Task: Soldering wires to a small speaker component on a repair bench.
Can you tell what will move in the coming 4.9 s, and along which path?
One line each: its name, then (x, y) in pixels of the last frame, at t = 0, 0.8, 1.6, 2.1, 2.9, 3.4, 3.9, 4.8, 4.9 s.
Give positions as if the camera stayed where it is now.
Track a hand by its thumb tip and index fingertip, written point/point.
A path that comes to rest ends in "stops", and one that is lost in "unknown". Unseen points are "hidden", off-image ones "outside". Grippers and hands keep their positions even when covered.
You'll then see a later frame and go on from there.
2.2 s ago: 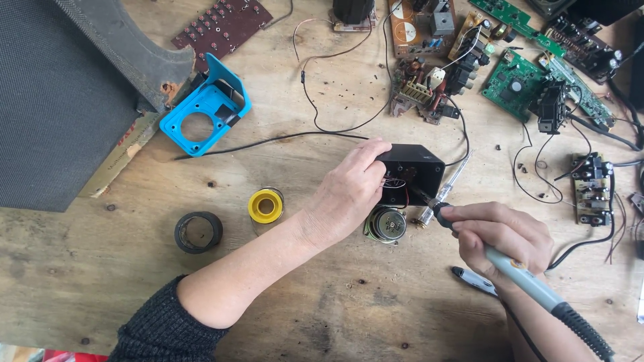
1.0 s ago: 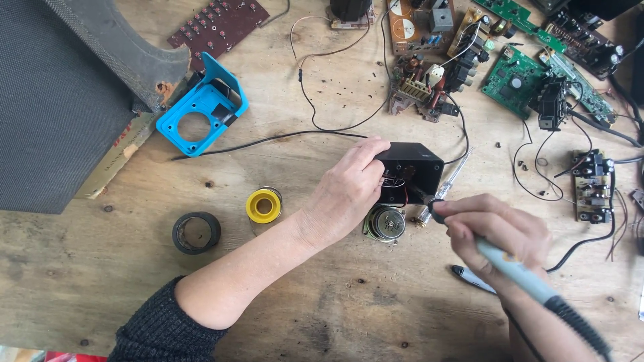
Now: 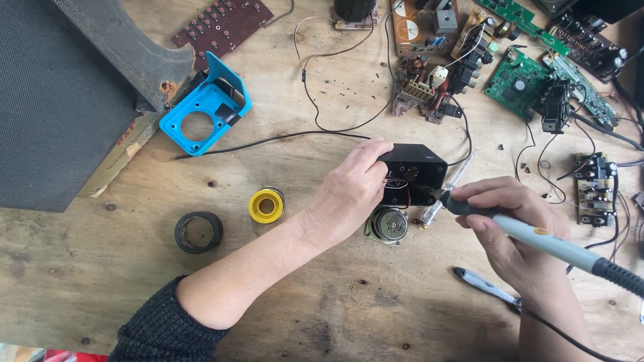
grey and white soldering iron: (525, 232) (510, 241) (514, 231) (515, 242) stops
right hand: (475, 218)/(475, 203) (468, 230)/(468, 213) (455, 217)/(478, 201) (471, 235)/(468, 217) (470, 230)/(469, 215) (469, 230)/(469, 213) (456, 231)/(465, 213) (459, 228)/(473, 210) (461, 228)/(471, 212)

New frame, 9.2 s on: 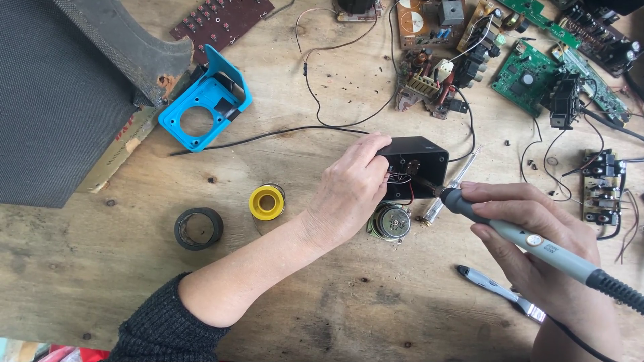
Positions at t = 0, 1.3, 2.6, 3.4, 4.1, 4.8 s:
grey and white soldering iron: (527, 239) (529, 224) (528, 228) (528, 228) (527, 228) (535, 225)
right hand: (474, 227)/(478, 214) (470, 212)/(480, 201) (473, 216)/(479, 204) (472, 217)/(478, 205) (472, 217)/(479, 205) (476, 212)/(487, 201)

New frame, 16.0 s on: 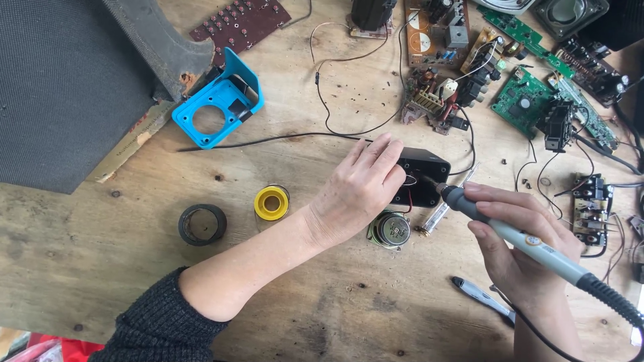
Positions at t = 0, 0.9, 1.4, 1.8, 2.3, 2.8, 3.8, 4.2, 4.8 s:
grey and white soldering iron: (523, 240) (530, 227) (536, 226) (532, 226) (534, 185) (522, 177) (504, 186) stops
black plastic speaker housing: (414, 177) (413, 177) (416, 179) (414, 179) (409, 179) (406, 179) (406, 183) (406, 189) (406, 191)
left hand: (395, 164)/(387, 180) (403, 170)/(400, 173) (402, 171)/(400, 174) (396, 163)/(392, 174) (392, 159)/(388, 174) (391, 160)/(387, 174) (392, 171)/(389, 176) (394, 176)/(389, 183) (392, 175)/(389, 182)
right hand: (474, 220)/(480, 207) (481, 212)/(490, 198) (488, 210)/(497, 199) (484, 210)/(493, 199) (493, 176)/(503, 167) (475, 167)/(480, 162) (458, 176)/(461, 171) (468, 178)/(471, 172) (467, 178)/(468, 173)

